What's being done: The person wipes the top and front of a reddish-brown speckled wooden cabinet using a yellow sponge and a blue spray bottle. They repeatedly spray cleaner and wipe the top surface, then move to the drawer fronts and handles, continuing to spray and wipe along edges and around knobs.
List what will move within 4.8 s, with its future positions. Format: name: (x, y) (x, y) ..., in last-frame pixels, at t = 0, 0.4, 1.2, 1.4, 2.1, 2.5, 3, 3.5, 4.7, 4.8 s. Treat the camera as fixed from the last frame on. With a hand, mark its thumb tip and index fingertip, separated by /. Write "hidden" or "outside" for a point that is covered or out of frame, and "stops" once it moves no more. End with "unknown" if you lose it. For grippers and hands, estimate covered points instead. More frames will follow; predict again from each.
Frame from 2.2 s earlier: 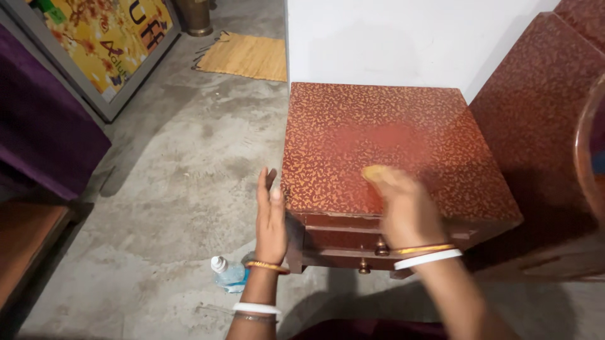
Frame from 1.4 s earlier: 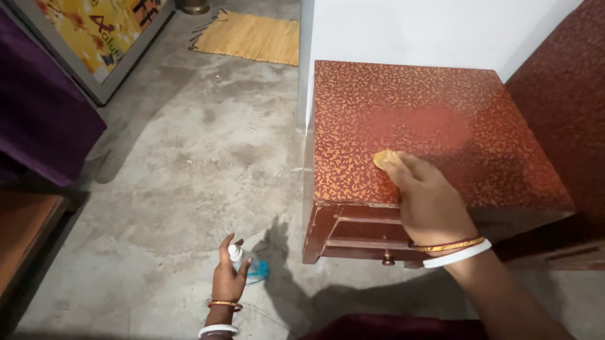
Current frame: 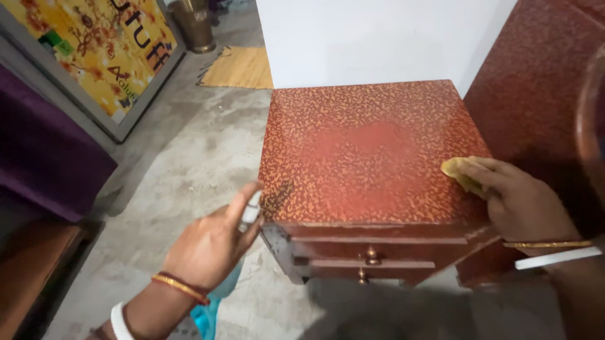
yellow sponge: (461, 173) (413, 194) (443, 214) (443, 222) (432, 221) (437, 224) (375, 225) (382, 223) (271, 227) (268, 229)
blue spray bottle: (222, 272) (268, 279) (313, 281) (336, 285) (377, 317) (400, 308) (347, 338) (316, 334) (281, 329) (280, 331)
left hand: (260, 225)/(258, 182) (286, 246)/(282, 204) (333, 260)/(331, 225) (355, 270)/(353, 233) (394, 282)/(386, 243) (412, 255)/(406, 225) (340, 295)/(320, 276) (318, 293)/(294, 274) (283, 289)/(259, 271) (282, 290)/(257, 273)
right hand: (490, 189)/(458, 163) (437, 206)/(408, 192) (455, 224)/(440, 217) (451, 228)/(439, 223) (446, 235)/(431, 223) (443, 244)/(432, 229) (371, 248)/(353, 229) (388, 243)/(369, 223) (265, 251)/(249, 229) (262, 252)/(247, 232)

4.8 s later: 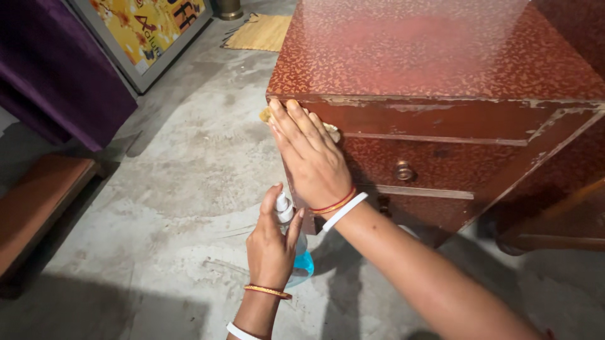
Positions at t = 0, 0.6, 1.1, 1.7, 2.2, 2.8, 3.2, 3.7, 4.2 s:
yellow sponge: (295, 120) (312, 112) (329, 157) (320, 148) (318, 169) (321, 176) (333, 146) (368, 179) (337, 154)
blue spray bottle: (295, 246) (291, 243) (292, 242) (296, 243) (294, 247) (300, 244) (306, 241) (316, 251) (308, 237)
left hand: (300, 212)/(275, 185) (297, 211)/(273, 184) (298, 209)/(273, 182) (302, 208)/(276, 181) (301, 209)/(277, 182) (310, 206)/(286, 178) (319, 202)/(296, 172) (339, 201)/(321, 169) (313, 190)/(289, 164)
right hand: (285, 149)/(270, 120) (309, 138)/(291, 108) (310, 183)/(296, 153) (323, 172)/(305, 146) (319, 189)/(304, 166) (325, 195)/(311, 174) (342, 170)/(325, 145) (340, 204)/(330, 185) (342, 178)/(325, 152)

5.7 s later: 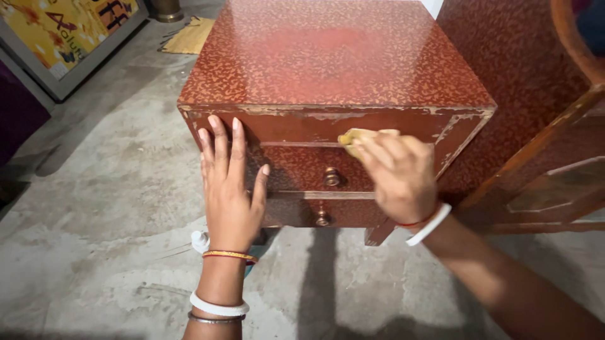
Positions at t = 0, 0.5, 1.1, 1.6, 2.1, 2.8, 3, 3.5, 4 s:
yellow sponge: (361, 140) (359, 143) (317, 137) (413, 125) (394, 125) (428, 124) (460, 123) (456, 153) (446, 164)
left hand: (264, 167)/(235, 120) (269, 171)/(237, 119) (274, 174)/(232, 119) (263, 180)/(233, 122) (258, 182)/(224, 124) (263, 179)/(221, 124) (265, 178)/(221, 124) (267, 176)/(223, 125) (269, 174)/(221, 129)
right hand: (370, 156)/(358, 142) (367, 159)/(356, 143) (330, 164)/(318, 140) (392, 148)/(409, 122) (393, 141)/(392, 131) (425, 135)/(427, 127) (451, 137)/(456, 126) (448, 163)/(452, 157) (441, 171)/(443, 167)

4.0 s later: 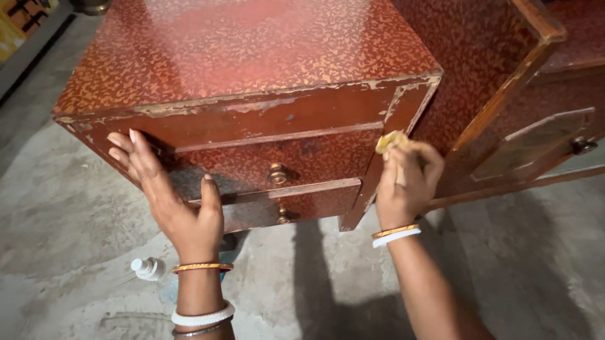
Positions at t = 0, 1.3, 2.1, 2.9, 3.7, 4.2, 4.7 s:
yellow sponge: (393, 144) (387, 150) (353, 152) (348, 167) (344, 173) (344, 142) (337, 174)
left hand: (206, 179)/(134, 136) (206, 180)/(133, 138) (339, 205)/(341, 162) (344, 208)/(339, 171) (343, 212)/(336, 173) (340, 188)/(336, 146) (338, 209)/(328, 176)
right hand: (390, 152)/(391, 148) (385, 164)/(384, 161) (354, 165)/(354, 158) (352, 178)/(350, 171) (349, 183)/(346, 177) (346, 153)/(347, 149) (339, 182)/(338, 178)

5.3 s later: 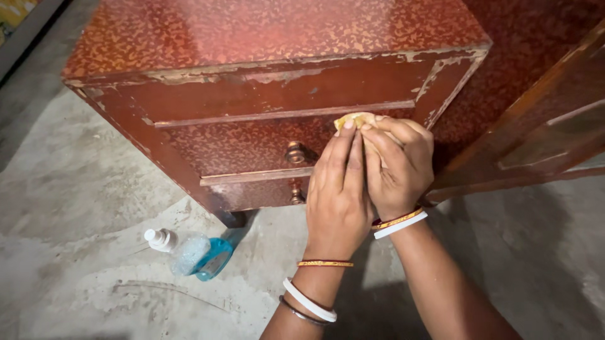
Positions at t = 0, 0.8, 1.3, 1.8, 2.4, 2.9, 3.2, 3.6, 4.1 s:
yellow sponge: (356, 122) (367, 117) (362, 148) (367, 113) (349, 151) (345, 113) (346, 142) (341, 144) (341, 131)
left hand: (361, 168)/(356, 132) (366, 162)/(354, 118) (361, 181)/(355, 145) (363, 161)/(359, 113) (352, 185)/(345, 150) (349, 158)/(340, 113) (353, 174)/(341, 141) (348, 181)/(340, 142) (350, 175)/(341, 132)
right hand: (367, 134)/(368, 130) (365, 130)/(366, 122) (366, 158)/(365, 152) (369, 125)/(372, 119) (355, 159)/(354, 154) (350, 128)/(353, 119) (350, 152)/(352, 146) (347, 154)/(350, 147) (343, 143)/(351, 135)

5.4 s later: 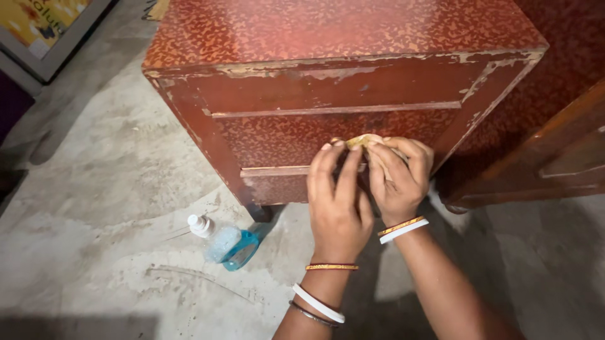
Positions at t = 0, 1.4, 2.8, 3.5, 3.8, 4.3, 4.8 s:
yellow sponge: (365, 143) (311, 117) (322, 118) (242, 120) (244, 142) (228, 125) (233, 159)
left hand: (356, 184)/(354, 146) (331, 183)/(332, 149) (272, 184)/(269, 151) (180, 205)/(155, 189) (193, 216)/(156, 204) (215, 218)/(168, 208) (214, 221)/(180, 207)
right hand: (369, 149)/(372, 142) (327, 130)/(317, 116) (342, 121)/(330, 110) (262, 132)/(244, 113) (259, 154)/(243, 144) (246, 139)/(228, 129) (250, 171)/(227, 162)

